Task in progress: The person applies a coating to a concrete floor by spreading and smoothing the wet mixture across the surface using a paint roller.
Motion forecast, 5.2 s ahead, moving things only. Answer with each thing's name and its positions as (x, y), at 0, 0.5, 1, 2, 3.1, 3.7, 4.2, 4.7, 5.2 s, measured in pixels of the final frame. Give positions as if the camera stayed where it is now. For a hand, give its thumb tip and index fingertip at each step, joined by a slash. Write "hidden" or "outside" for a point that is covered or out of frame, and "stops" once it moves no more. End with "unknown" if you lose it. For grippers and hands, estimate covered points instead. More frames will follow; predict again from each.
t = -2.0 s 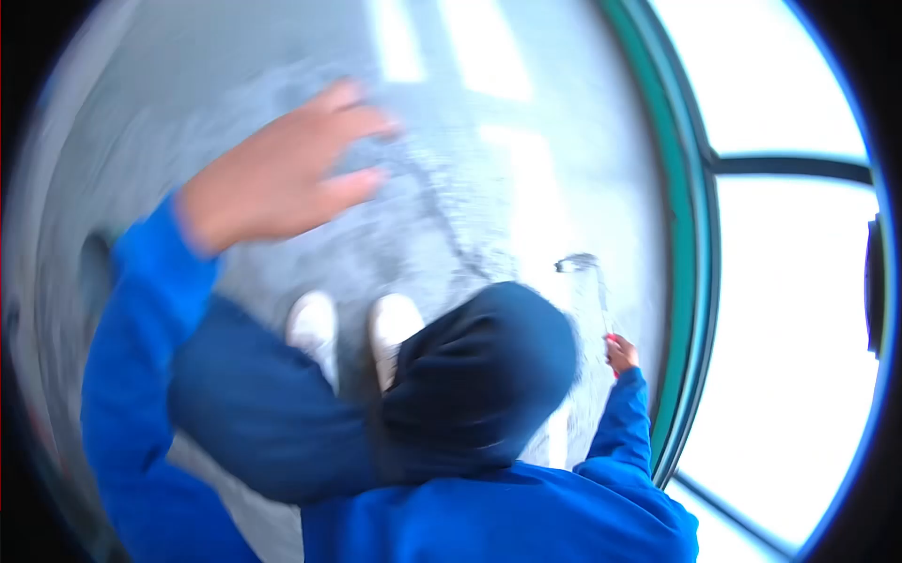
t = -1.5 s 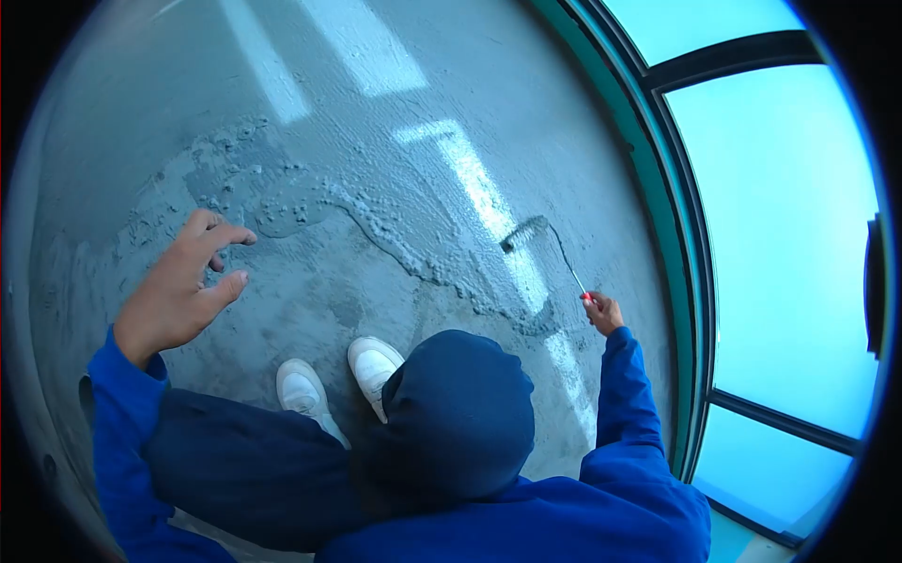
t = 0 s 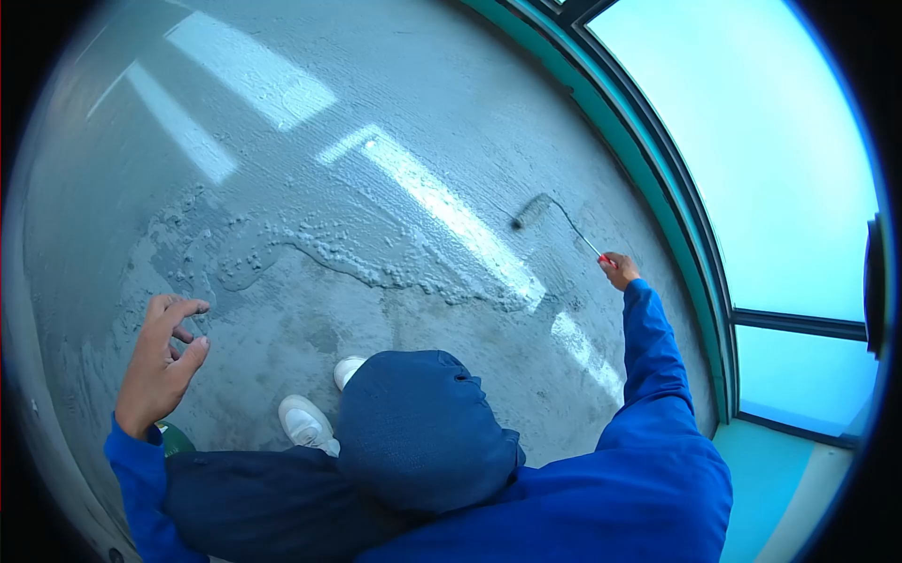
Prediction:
paint roller with red handle: (567, 217) (587, 231) (454, 105) (539, 214) (293, 77) (495, 242) (417, 197) (240, 83) (282, 150)
left hand: (202, 350)/(205, 311) (199, 357)/(201, 319) (190, 365)/(191, 325) (198, 352)/(199, 318) (177, 329)/(183, 299) (202, 351)/(207, 314) (186, 358)/(189, 319) (165, 334)/(173, 301) (174, 353)/(180, 317)
right hand: (601, 264)/(601, 259) (615, 273)/(613, 271) (495, 137)/(497, 134) (581, 265)/(579, 261) (327, 97)/(336, 98) (540, 295)/(543, 284) (459, 248)/(464, 239) (265, 100)/(276, 96) (324, 185)/(330, 178)

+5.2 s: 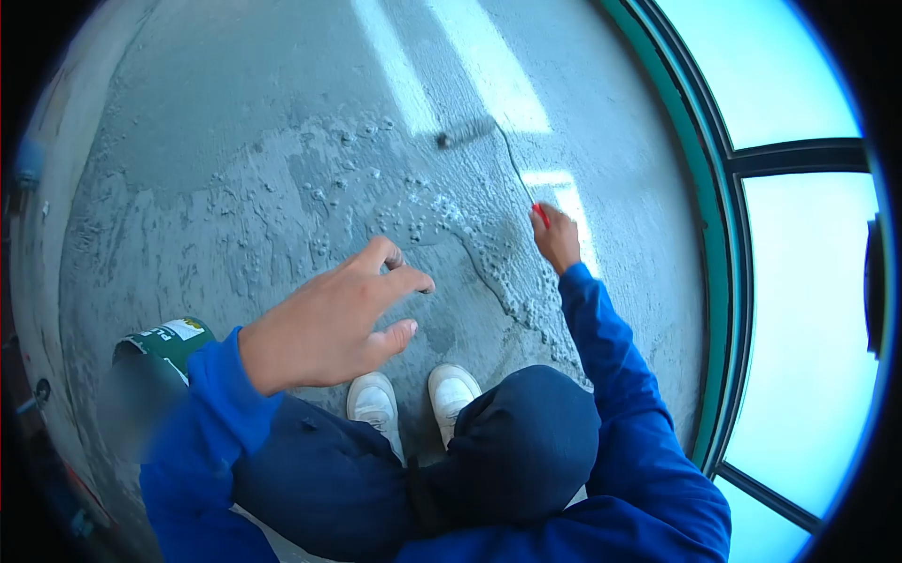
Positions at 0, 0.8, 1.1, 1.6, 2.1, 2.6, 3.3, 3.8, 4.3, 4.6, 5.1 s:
paint roller with red handle: (510, 153) (482, 146) (430, 58) (495, 219) (528, 244) (581, 379) (582, 373) (502, 193) (536, 294) (576, 381) (446, 194)
left hand: (418, 333)/(434, 291) (406, 354)/(423, 306) (383, 338)/(401, 293) (408, 366)/(429, 317) (397, 276)/(412, 229) (287, 88)/(293, 67) (202, 133)/(196, 120) (118, 217)/(110, 198) (143, 199)/(136, 185) (169, 166)/(164, 149) (149, 191)/(144, 176)
right hand: (535, 213)/(538, 208) (503, 200)/(509, 194) (452, 98)/(459, 99) (523, 289)/(524, 275) (547, 312)/(551, 296) (592, 435)/(596, 421) (592, 424)/(596, 410) (520, 256)/(520, 242) (557, 359)/(561, 342) (586, 436)/(592, 423) (475, 256)/(484, 241)

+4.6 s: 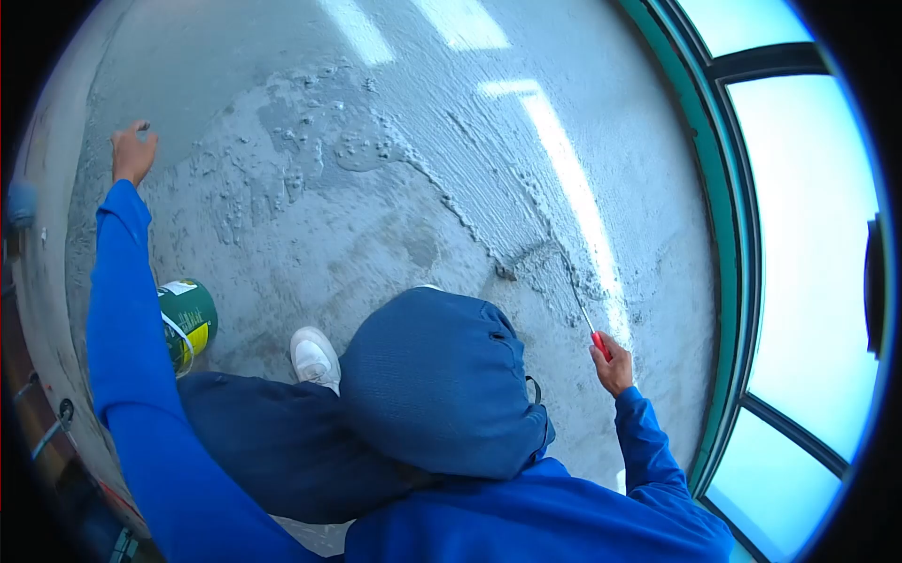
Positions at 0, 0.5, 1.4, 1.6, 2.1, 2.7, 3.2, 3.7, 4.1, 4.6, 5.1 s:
paint roller with red handle: (574, 286) (401, 104) (471, 190) (482, 218) (346, 74) (359, 103) (339, 102) (285, 44) (332, 106) (270, 34) (350, 114)
left hand: (148, 135)/(143, 124) (133, 162)/(128, 152) (173, 126)/(169, 113) (184, 114)/(180, 101) (124, 174)/(120, 163) (126, 179)/(121, 168) (135, 170)/(130, 159) (125, 194)/(121, 185) (137, 181)/(132, 170) (125, 204)/(121, 195) (131, 186)/(127, 176)
right hand: (593, 347)/(598, 332) (437, 155)/(446, 142) (501, 265)/(514, 247) (511, 293)/(525, 274) (375, 111)/(386, 102) (390, 156)/(397, 143) (369, 153)/(376, 140) (305, 73)/(317, 69) (361, 161)/(368, 144) (287, 65)/(298, 61) (378, 173)/(387, 158)

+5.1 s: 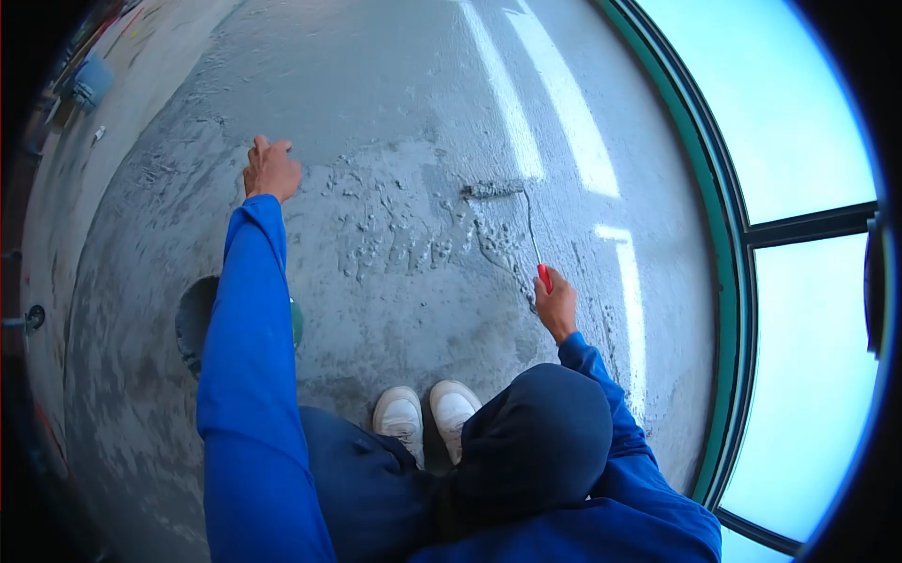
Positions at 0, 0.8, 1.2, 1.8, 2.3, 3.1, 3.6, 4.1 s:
paint roller with red handle: (530, 221) (517, 139) (563, 301) (494, 133) (527, 239) (569, 285) (537, 161) (603, 368)
left hand: (290, 161)/(285, 147) (267, 171)/(263, 157) (295, 157)/(291, 142) (265, 170)/(260, 156) (285, 160)/(281, 145) (268, 162)/(268, 146) (258, 172)/(255, 157) (294, 156)/(291, 142)
right hand: (538, 279)/(545, 268) (527, 181)/(532, 181) (568, 360)/(574, 349) (501, 173)/(507, 173) (540, 299)/(544, 289) (574, 346)/(578, 335) (549, 208)/(552, 204) (607, 426)/(613, 416)

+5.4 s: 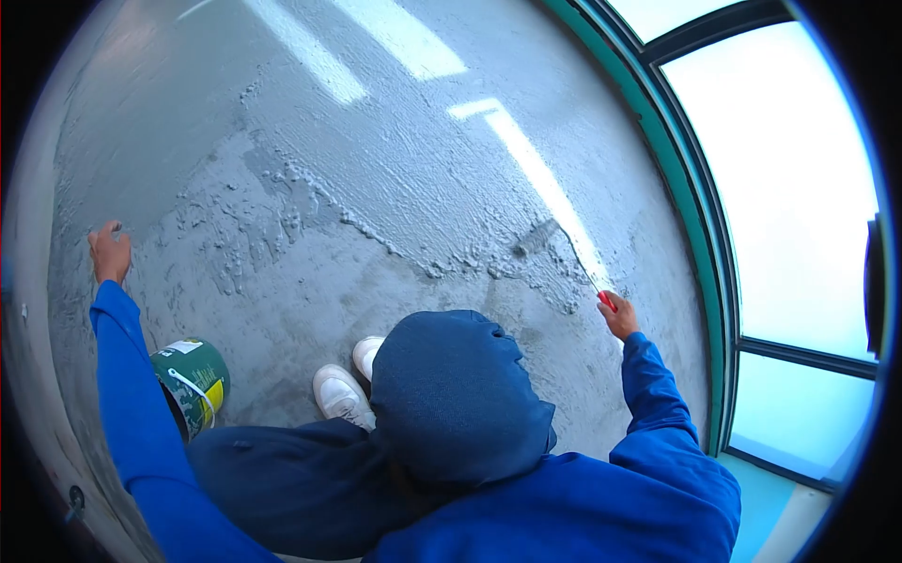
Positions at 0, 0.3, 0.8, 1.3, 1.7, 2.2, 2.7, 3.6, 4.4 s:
paint roller with red handle: (575, 249) (552, 207) (445, 75) (586, 249) (529, 204) (408, 107) (554, 262) (266, 63) (268, 87)
left hand: (119, 235)/(114, 224) (112, 244)/(106, 232) (95, 272)/(88, 259) (105, 238)/(99, 228) (101, 245)/(95, 235) (88, 270)/(81, 258) (110, 233)/(105, 221) (118, 253)/(113, 244) (117, 248)/(113, 239)
right hand: (601, 305)/(604, 293) (580, 263)/(583, 252) (474, 115)/(479, 109) (612, 302)/(615, 290) (563, 256)/(565, 242) (446, 149)/(452, 138) (586, 317)/(590, 303) (289, 87)/(296, 88) (294, 115)/(304, 113)

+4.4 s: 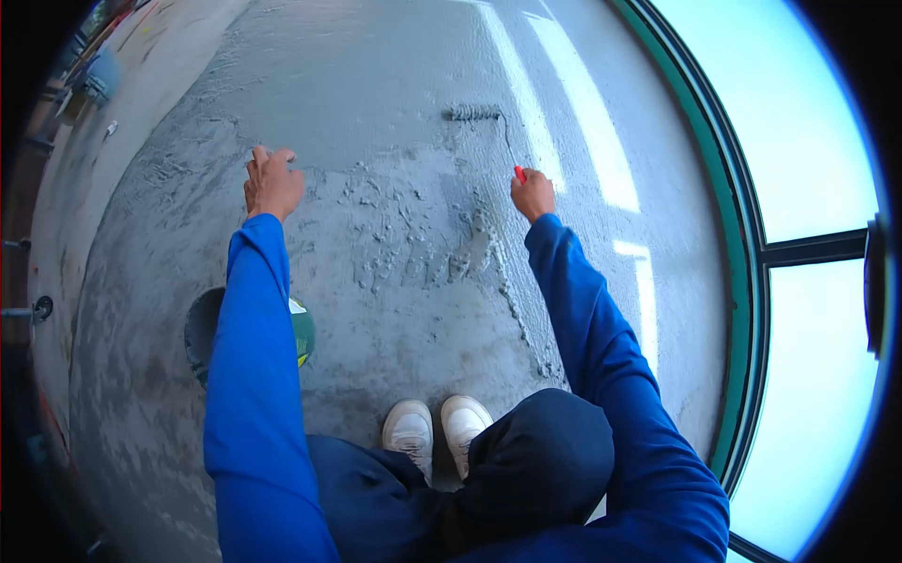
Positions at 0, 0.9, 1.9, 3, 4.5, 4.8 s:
paint roller with red handle: (506, 137) (538, 245) (521, 185) (552, 268) (554, 303) (516, 176)
left hand: (291, 171)/(289, 159) (308, 171)/(304, 157) (322, 167)/(319, 155) (332, 163)/(330, 152) (314, 155)/(312, 139) (254, 163)/(254, 143)
right hand: (515, 178)/(521, 180) (550, 304)/(557, 295) (544, 234)/(549, 231) (563, 339)/(571, 316) (563, 371)/(573, 350) (524, 223)/(528, 208)

